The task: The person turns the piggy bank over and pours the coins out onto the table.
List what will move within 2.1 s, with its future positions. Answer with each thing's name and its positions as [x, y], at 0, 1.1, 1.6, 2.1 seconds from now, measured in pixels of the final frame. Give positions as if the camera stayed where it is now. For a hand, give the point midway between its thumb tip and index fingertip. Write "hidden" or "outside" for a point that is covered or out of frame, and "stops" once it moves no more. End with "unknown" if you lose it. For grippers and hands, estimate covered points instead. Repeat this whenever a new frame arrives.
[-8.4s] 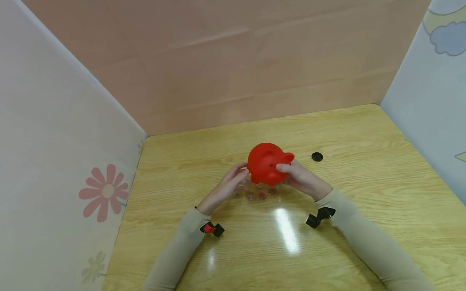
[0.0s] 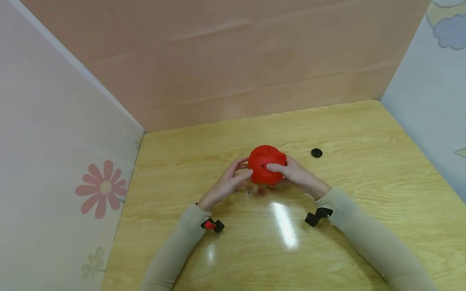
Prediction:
red piggy bank: [267, 165] [260, 163] [257, 163] hidden

